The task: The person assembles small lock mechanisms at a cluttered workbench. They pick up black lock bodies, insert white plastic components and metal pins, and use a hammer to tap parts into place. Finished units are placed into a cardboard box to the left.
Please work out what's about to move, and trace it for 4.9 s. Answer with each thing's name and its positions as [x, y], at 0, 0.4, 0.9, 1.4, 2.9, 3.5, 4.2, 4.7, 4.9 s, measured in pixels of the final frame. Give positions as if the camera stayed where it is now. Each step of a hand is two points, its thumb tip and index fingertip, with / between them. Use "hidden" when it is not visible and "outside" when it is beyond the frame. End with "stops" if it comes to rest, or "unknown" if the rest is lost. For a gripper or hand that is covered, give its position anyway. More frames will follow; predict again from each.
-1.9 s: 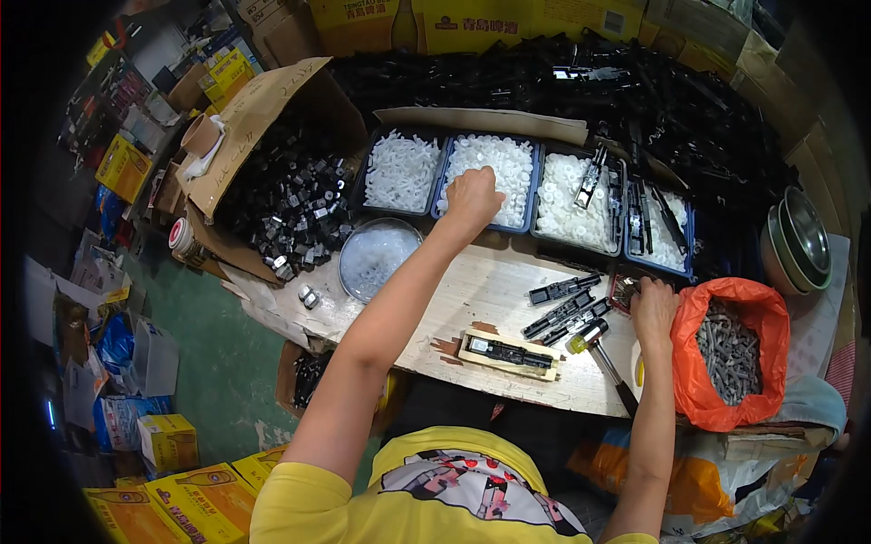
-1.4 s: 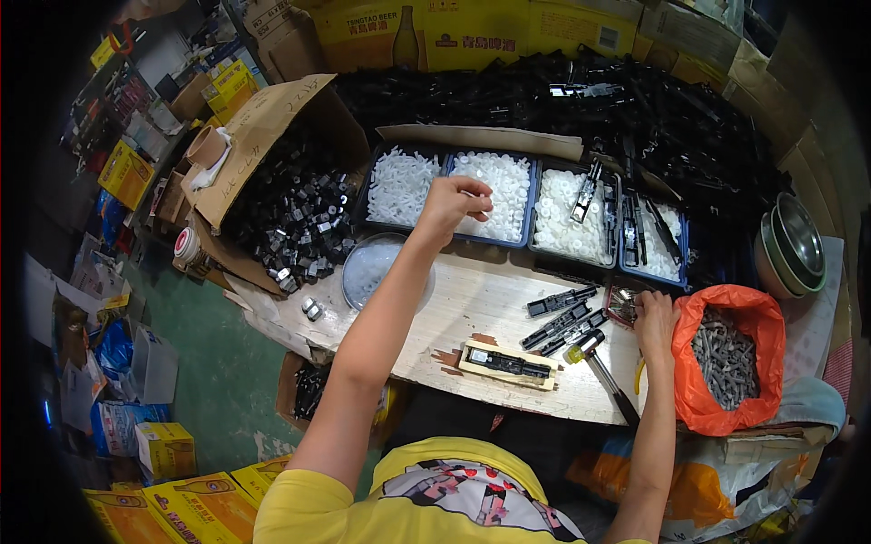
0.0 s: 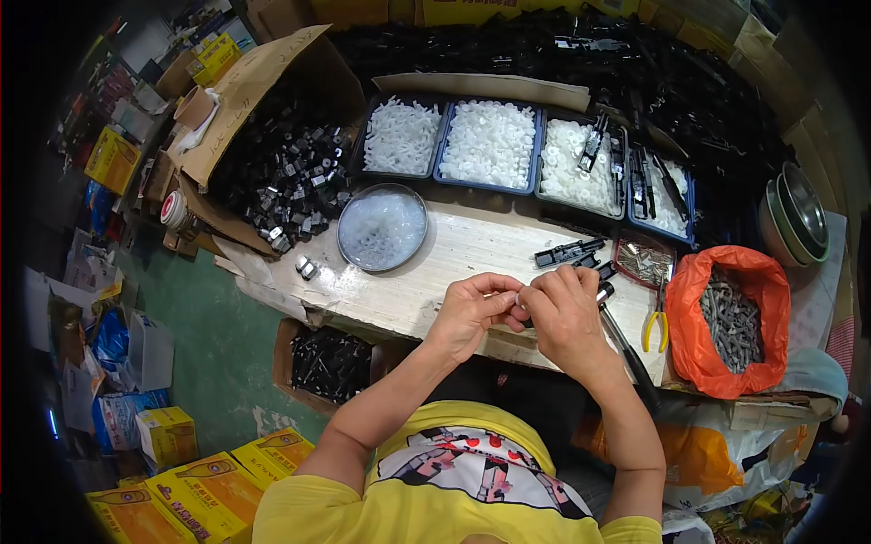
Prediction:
white plastic roller: [519, 298] [510, 298] [494, 309] hidden [542, 308] [531, 308] hidden hidden hidden
left hand: [510, 294]/[519, 286] [505, 307]/[512, 291] [488, 313]/[495, 291] [495, 315]/[497, 300] [535, 305]/[544, 299] [521, 308]/[523, 307] [507, 333]/[511, 308] [510, 326]/[511, 310] [588, 288]/[585, 276]
right hand: [531, 309]/[526, 294] [521, 303]/[523, 297] [513, 316]/[516, 311] [526, 310]/[526, 304] [575, 305]/[563, 295] [545, 315]/[540, 301] [523, 328]/[519, 319] [583, 306]/[583, 297] [635, 285]/[636, 278]

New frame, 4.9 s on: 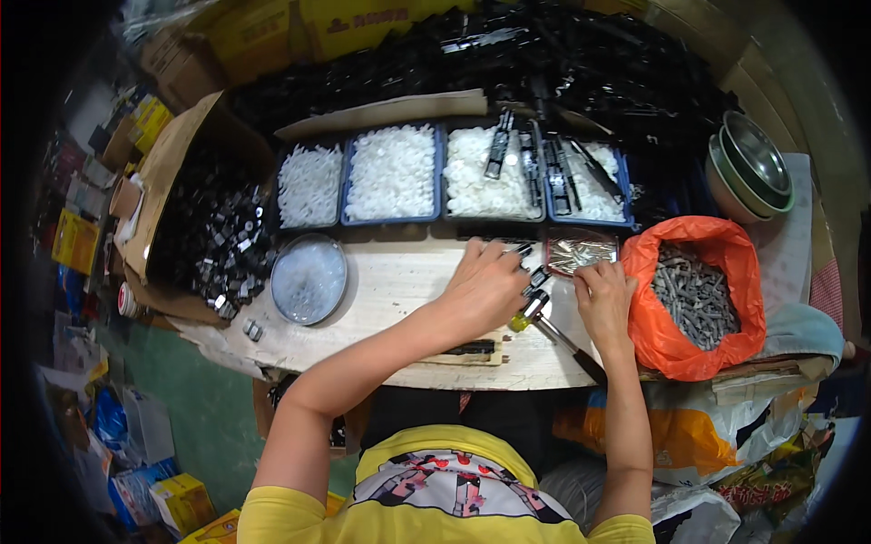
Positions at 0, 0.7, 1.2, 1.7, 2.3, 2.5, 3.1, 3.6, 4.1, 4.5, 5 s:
white plastic gear: hidden hidden [553, 234] [481, 310] [471, 320] [466, 323] hidden hidden hidden hidden hidden
small metal pin: hidden hidden [578, 255] [493, 302] [477, 315] [471, 322] hidden hidden hidden hidden hidden
left hand: [519, 301]/[513, 290] [579, 203]/[583, 202] [545, 226]/[549, 217] [470, 311]/[475, 303] [460, 321]/[464, 313] [454, 326]/[461, 317] [440, 352]/[439, 344] [440, 352]/[442, 344] [452, 353]/[454, 341] [455, 354]/[455, 342] [336, 208]/[326, 200]
right hand: [576, 282]/[576, 275] [575, 268]/[568, 255] [580, 263]/[577, 256] [505, 299]/[498, 294] [482, 309]/[474, 315] [474, 319]/[473, 315] [468, 350]/[467, 348] [466, 350]/[459, 345] [589, 307]/[590, 303] [682, 320]/[693, 305] [686, 313]/[692, 307]

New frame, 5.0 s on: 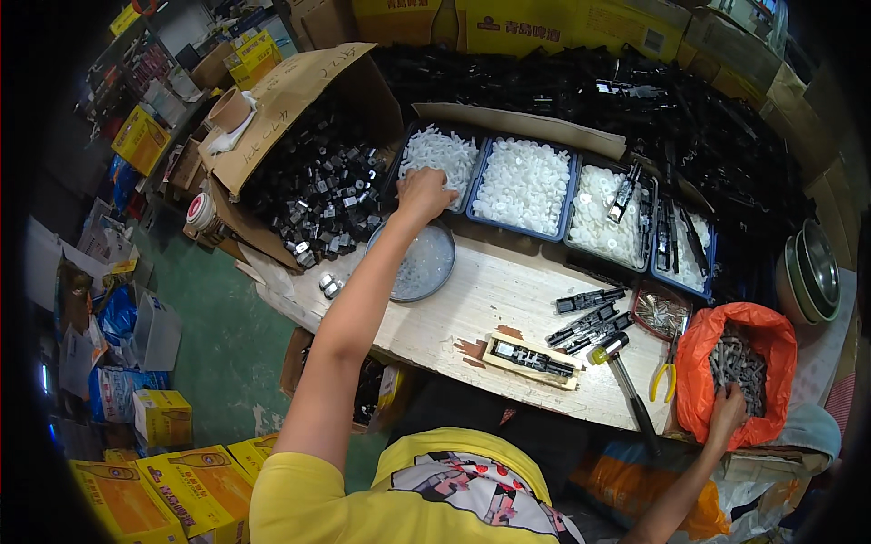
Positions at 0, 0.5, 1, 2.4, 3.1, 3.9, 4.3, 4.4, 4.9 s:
grey latch bar: hidden hidden hidden [576, 358] [537, 364] [556, 374] [578, 371] [571, 371] [556, 367]
white plastic lever: hidden hidden hidden [487, 315] [515, 355] [537, 368] [505, 348] hidden hidden
left hand: [451, 196]/[443, 186] [442, 157]/[438, 153] [450, 169]/[450, 164] [481, 312]/[487, 309] [522, 342]/[527, 341] [533, 361]/[533, 361] [523, 358]/[529, 341] [527, 365]/[532, 346] [529, 368]/[534, 347]
right hand: [723, 391]/[729, 387] [733, 385]/[738, 381] [735, 382]/[738, 379] [584, 369]/[591, 357] [550, 373]/[548, 361] [567, 386]/[571, 376] [587, 377]/[587, 372] [586, 376]/[586, 372] [570, 372]/[571, 371]

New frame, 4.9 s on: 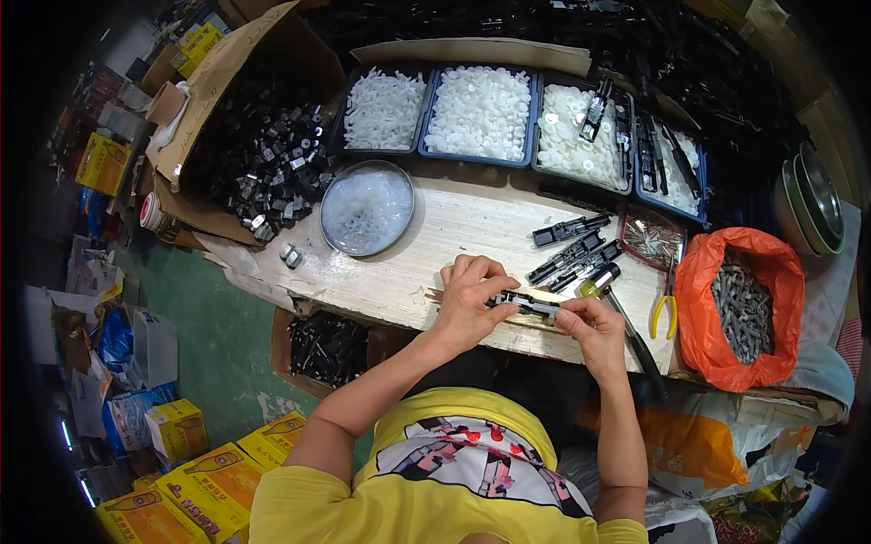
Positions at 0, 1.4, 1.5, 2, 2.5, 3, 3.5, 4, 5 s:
black lock cover: [596, 110] [596, 110] [596, 110] [589, 103] [573, 246] [507, 294] [513, 301] [523, 302] [476, 242]
left hand: [511, 312]/[514, 289] [507, 314]/[509, 311] [506, 316]/[509, 312] [508, 315]/[509, 312] [478, 309]/[478, 290] [453, 306]/[453, 288] [470, 308]/[475, 287] [491, 311]/[506, 292] [514, 310]/[521, 296]
right hand: [558, 313]/[559, 311] [623, 215]/[624, 213] [637, 189]/[635, 183] [606, 114]/[589, 91] [568, 253]/[568, 229] [498, 308]/[493, 283] [550, 287]/[554, 256] [606, 303]/[608, 290] [569, 321]/[571, 312]

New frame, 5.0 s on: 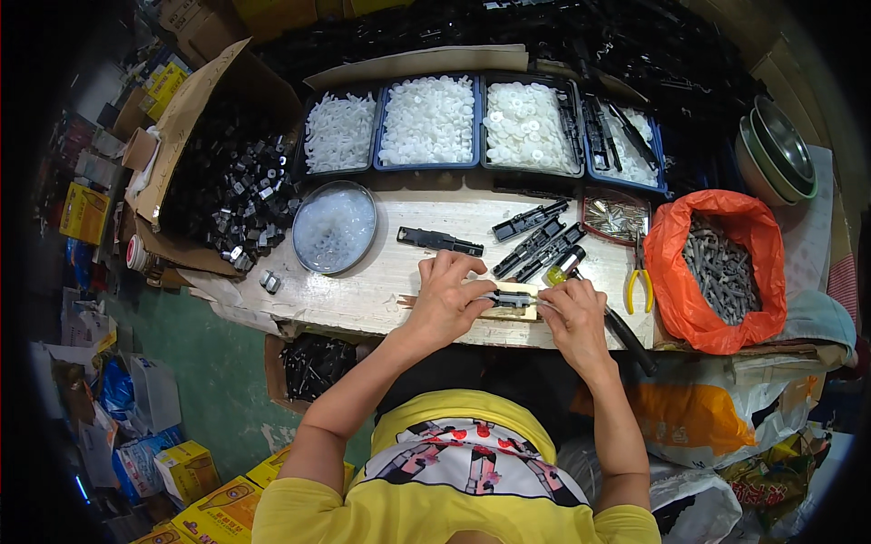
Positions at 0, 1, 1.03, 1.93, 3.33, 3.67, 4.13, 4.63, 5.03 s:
grey latch bar: [517, 298] [503, 301] [505, 299] [545, 303] [465, 206] [463, 205] [470, 209] [463, 208] [452, 211]
left hand: [485, 305]/[490, 290] [482, 301]/[482, 297] [482, 300]/[483, 296] [494, 303]/[496, 289] [462, 193]/[467, 180] [461, 196]/[462, 182] [466, 201]/[468, 185] [461, 204]/[462, 184] [450, 208]/[450, 186]
right hand: [542, 309]/[543, 300] [526, 298]/[533, 302] [524, 298]/[531, 301] [563, 302]/[560, 302] [686, 198]/[671, 183] [690, 191]/[673, 176] [687, 202]/[675, 161] [682, 198]/[674, 174] [692, 193]/[685, 169]

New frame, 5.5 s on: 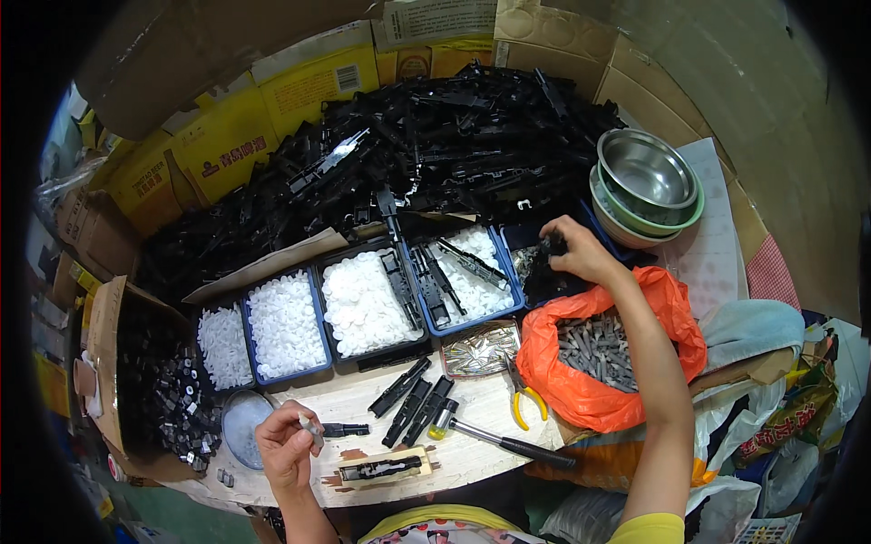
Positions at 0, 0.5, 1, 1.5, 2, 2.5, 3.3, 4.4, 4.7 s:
grey latch bar: [313, 430] [307, 437] [311, 437] [308, 440] [302, 446] [294, 456] [294, 466] [297, 479] [289, 486]
bunch of black lock bodies: [551, 252] [543, 274] [537, 288] [572, 238] [589, 236] [534, 291] [542, 289] [487, 340] [374, 407]
left hand: [308, 434]/[302, 413] [300, 443]/[296, 421] [304, 443]/[299, 421] [300, 442]/[296, 422] [295, 450]/[292, 429] [287, 461]/[284, 439] [285, 470]/[281, 447] [292, 483]/[288, 461] [284, 489]/[280, 468]
right hand: [556, 260]/[546, 235] [561, 279]/[544, 262] [556, 282]/[530, 275] [562, 259]/[559, 228] [568, 233]/[573, 219] [554, 288]/[529, 281] [559, 284]/[534, 278] [486, 351]/[457, 332] [382, 409]/[366, 396]

